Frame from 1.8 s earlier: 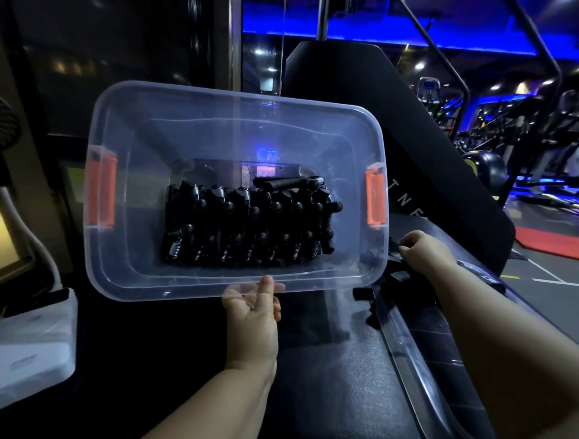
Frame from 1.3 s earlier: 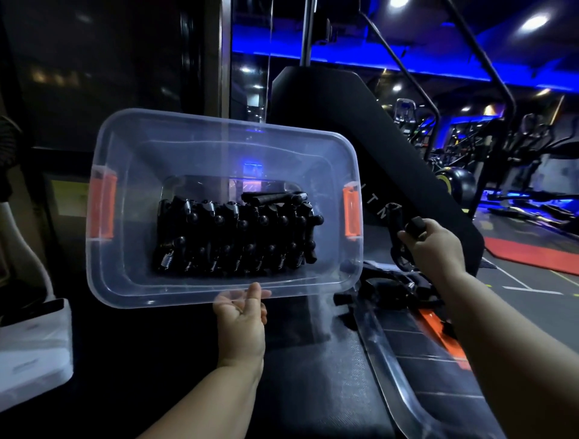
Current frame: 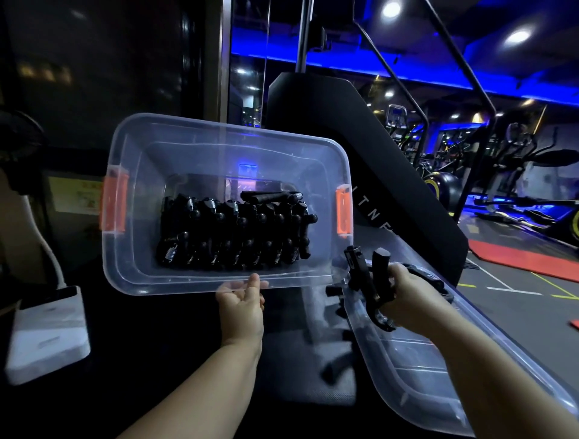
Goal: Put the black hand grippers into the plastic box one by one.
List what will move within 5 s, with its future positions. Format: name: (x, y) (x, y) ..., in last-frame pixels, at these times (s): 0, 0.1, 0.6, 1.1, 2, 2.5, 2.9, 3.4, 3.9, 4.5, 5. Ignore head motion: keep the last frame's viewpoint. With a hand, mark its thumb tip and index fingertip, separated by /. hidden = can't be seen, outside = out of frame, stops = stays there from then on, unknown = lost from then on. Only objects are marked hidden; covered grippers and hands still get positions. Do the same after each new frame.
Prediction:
clear plastic box with orange latches: (229, 205) (229, 205) (228, 202) (230, 198) (226, 192) (223, 190) (226, 191) (228, 193) stops
black hand gripper: (376, 288) (377, 287) (332, 237) (270, 212) (202, 189) stops
left hand: (251, 273)/(244, 278) (251, 273)/(244, 278) (233, 273)/(231, 277) (209, 265)/(216, 270) (187, 255)/(169, 262) (162, 256)/(169, 264) (164, 252)/(167, 260) (164, 254)/(163, 264) (164, 255)/(170, 266) stops
right hand: (385, 309)/(382, 283) (383, 308)/(379, 283) (340, 261)/(332, 233) (280, 222)/(271, 201) (212, 190)/(203, 182) (205, 192)/(206, 178) (229, 197)/(233, 184) (337, 239)/(337, 234) (369, 284)/(383, 269) (356, 289)/(370, 273) (355, 301)/(366, 283)

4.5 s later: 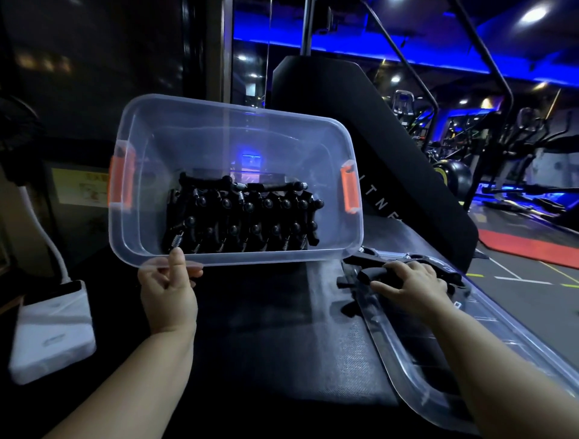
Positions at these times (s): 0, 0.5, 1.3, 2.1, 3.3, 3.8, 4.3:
black hand gripper: (378, 279) (379, 286) (379, 288) (373, 301) (331, 318) (300, 235) (272, 168)
right hand: (370, 282)/(384, 266) (369, 295)/(380, 276) (366, 301)/(385, 292) (383, 355)/(362, 293) (336, 326)/(321, 299) (311, 248)/(293, 219) (286, 174)/(272, 158)

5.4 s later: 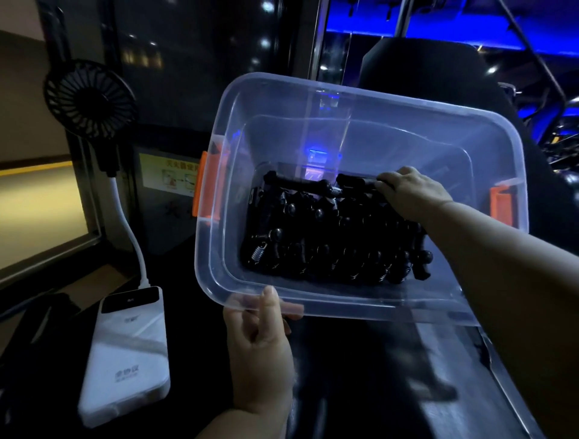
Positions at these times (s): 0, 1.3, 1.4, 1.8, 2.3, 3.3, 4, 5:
black hand gripper: (371, 186) (386, 186) stops
black hand gripper: hidden (533, 335) (533, 335) (533, 335) (533, 335) (542, 362) (533, 381) (359, 180)
right hand: (375, 180)/(377, 178) outside outside (572, 335)/outside outside (518, 388)/(544, 344) (530, 397)/(521, 361) (356, 189)/(351, 168)

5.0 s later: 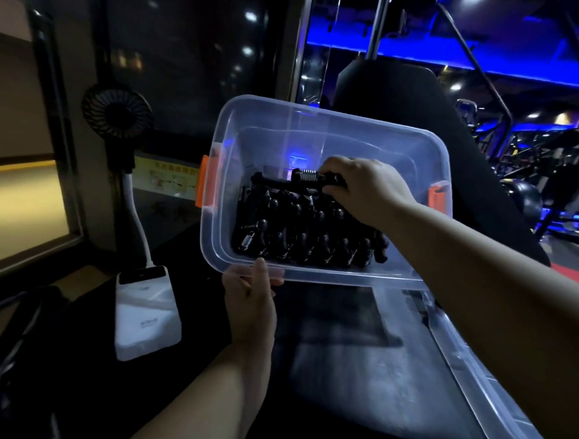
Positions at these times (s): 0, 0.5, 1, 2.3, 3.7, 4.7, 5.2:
black hand gripper: (326, 179) (283, 166) (277, 169) (282, 176) stops
black hand gripper: hidden hidden hidden hidden (444, 291) (460, 284) (469, 292)
left hand: (256, 256)/(256, 267) (256, 257)/(256, 266) (259, 263)/(258, 269) (258, 258)/(254, 271) (284, 257)/(291, 274) stops
right hand: (323, 186)/(320, 170) (276, 169)/(274, 160) (267, 173)/(269, 165) (299, 180)/(301, 178) (453, 266)/(455, 277) (466, 284)/(466, 280) (474, 285)/(477, 291)

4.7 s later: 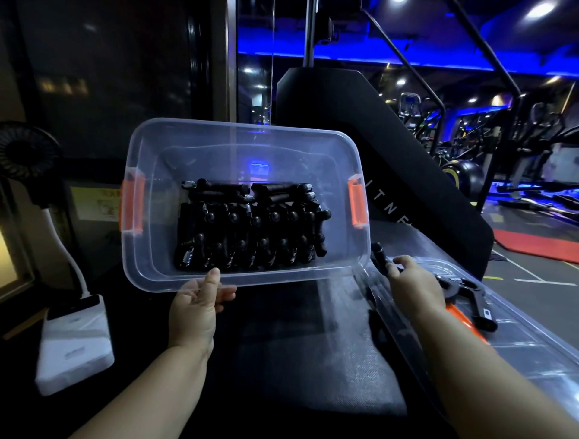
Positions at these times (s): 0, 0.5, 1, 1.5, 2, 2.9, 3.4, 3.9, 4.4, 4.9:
black hand gripper: (387, 264) (395, 270) (393, 265) (409, 222) (383, 230) (360, 242) (303, 179) (278, 172) (272, 178) (272, 179)
right hand: (391, 263)/(393, 260) (398, 263)/(403, 268) (406, 265)/(399, 266) (428, 232)/(428, 217) (398, 240)/(399, 227) (353, 235)/(365, 186) (301, 187)/(305, 166) (274, 175)/(269, 165) (263, 175)/(269, 171) (258, 179)/(264, 173)

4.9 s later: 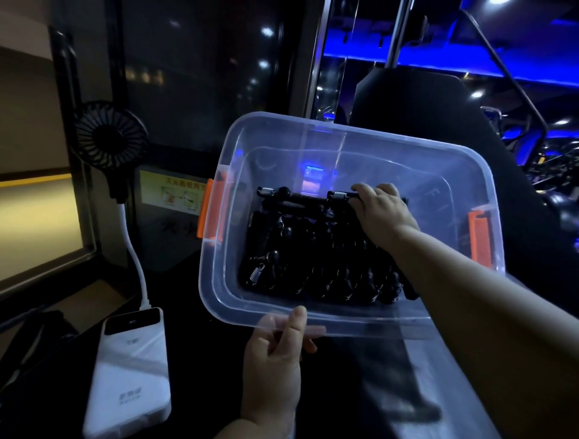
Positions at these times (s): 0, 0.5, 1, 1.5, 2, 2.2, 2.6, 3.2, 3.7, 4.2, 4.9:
left hand: (298, 308)/(307, 323) (300, 304)/(305, 315) (296, 301)/(302, 312) (299, 306)/(310, 324) (300, 306)/(312, 325) (300, 306)/(312, 326) (298, 306)/(312, 328) (298, 307)/(312, 328) (298, 306)/(310, 327) (300, 308)/(312, 326) (300, 307)/(307, 323)
right hand: (351, 196)/(355, 188) (365, 201)/(381, 176) (446, 268)/(453, 246) outside (560, 376)/(570, 392) outside (567, 389)/outside outside outside (563, 407)/outside outside

